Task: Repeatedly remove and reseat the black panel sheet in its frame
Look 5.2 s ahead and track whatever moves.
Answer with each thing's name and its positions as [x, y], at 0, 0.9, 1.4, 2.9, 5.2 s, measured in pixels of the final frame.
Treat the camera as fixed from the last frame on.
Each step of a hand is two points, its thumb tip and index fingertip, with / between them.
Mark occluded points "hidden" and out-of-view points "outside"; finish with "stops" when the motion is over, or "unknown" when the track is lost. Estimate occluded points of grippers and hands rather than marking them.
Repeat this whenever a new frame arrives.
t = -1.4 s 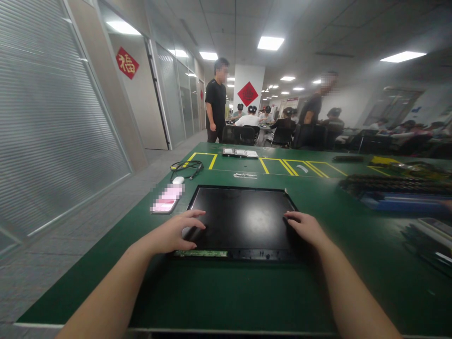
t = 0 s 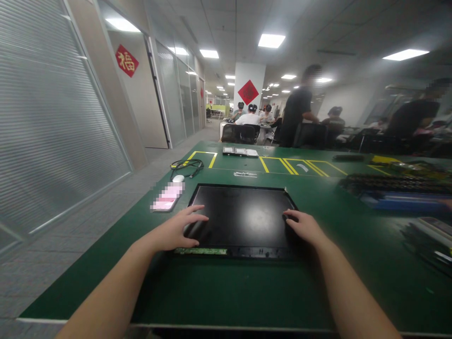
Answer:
black panel sheet: [242, 214] [242, 214] [243, 213] [240, 210] [243, 201]
left hand: [194, 244]/[208, 222] [191, 219]/[193, 212] [185, 218]/[195, 213] [188, 211]/[191, 197] [198, 205]/[195, 191]
right hand: [288, 220]/[282, 214] [296, 218]/[296, 214] [299, 221]/[294, 215] [297, 220]/[295, 215] [300, 209]/[298, 210]

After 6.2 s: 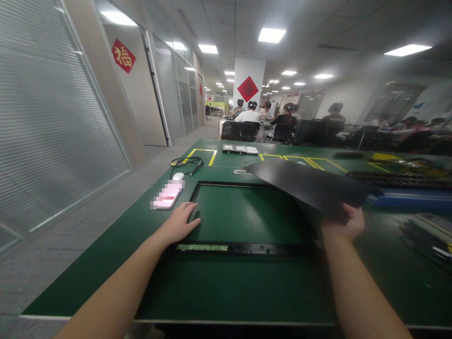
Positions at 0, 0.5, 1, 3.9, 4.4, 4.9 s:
black panel sheet: [310, 200] [342, 200] hidden [328, 197] [303, 180] [244, 196]
left hand: [201, 218]/[200, 208] [201, 221]/[200, 211] [200, 221]/[199, 210] [200, 220]/[199, 210] [199, 211]/[198, 203] [181, 194]/[192, 190]

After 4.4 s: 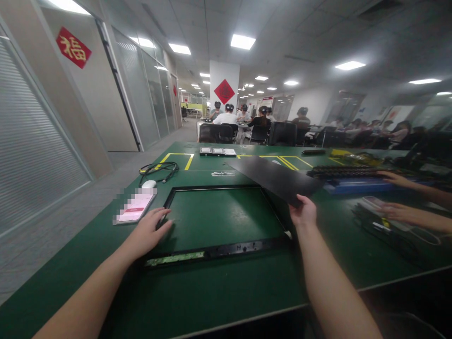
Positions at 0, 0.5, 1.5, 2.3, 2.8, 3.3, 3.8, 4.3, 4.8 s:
black panel sheet: [275, 178] [219, 199] [203, 198] [212, 202] [214, 205] [216, 206] stops
left hand: [172, 220]/[172, 212] [149, 205]/[163, 199] [143, 209]/[146, 193] [157, 211]/[160, 198] [163, 217]/[159, 203] [164, 219]/[160, 206] [165, 218]/[162, 206] stops
right hand: [296, 196]/[301, 194] [285, 198]/[282, 195] [270, 205]/[269, 198] [278, 203]/[277, 199] [281, 206]/[279, 202] [280, 206]/[277, 206] stops

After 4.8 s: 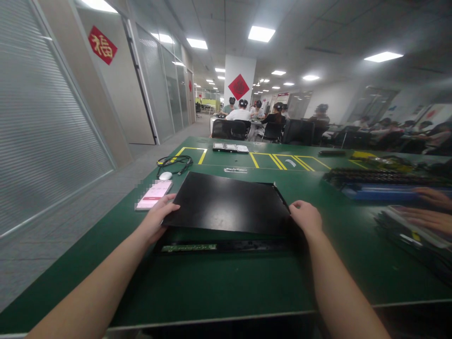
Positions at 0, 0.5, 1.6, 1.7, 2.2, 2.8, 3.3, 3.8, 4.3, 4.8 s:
left hand: [182, 207]/[180, 196] [184, 203]/[183, 197] [186, 206]/[183, 197] [186, 205]/[182, 197] [186, 205]/[182, 197] [186, 209]/[181, 200] [186, 213]/[183, 207] [183, 216]/[181, 210] [188, 218]/[188, 208] [184, 203]/[179, 196]

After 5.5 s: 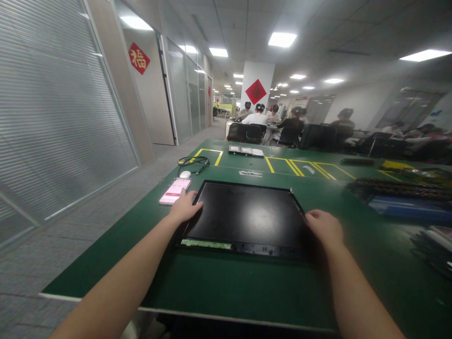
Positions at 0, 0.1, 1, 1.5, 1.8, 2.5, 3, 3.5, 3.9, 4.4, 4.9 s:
black panel sheet: [247, 212] [246, 212] [245, 212] [244, 209] [244, 208] [244, 207] [244, 207] [244, 207] [244, 205] [248, 201] [252, 202]
left hand: [202, 201]/[196, 195] [202, 202]/[196, 195] [194, 202]/[196, 197] [197, 199]/[194, 189] [197, 198]/[196, 189] [202, 202]/[196, 193] [199, 203]/[203, 194] [200, 203]/[203, 193] [202, 200]/[203, 191] [203, 202]/[204, 187] [201, 202]/[204, 191]
right hand: [309, 216]/[305, 218] [309, 216]/[305, 218] [309, 216]/[306, 217] [310, 216]/[307, 218] [310, 216]/[307, 218] [310, 216]/[306, 217] [310, 217]/[306, 218] [309, 217]/[305, 218] [309, 216]/[305, 218] [304, 211]/[301, 211] [305, 209]/[304, 206]

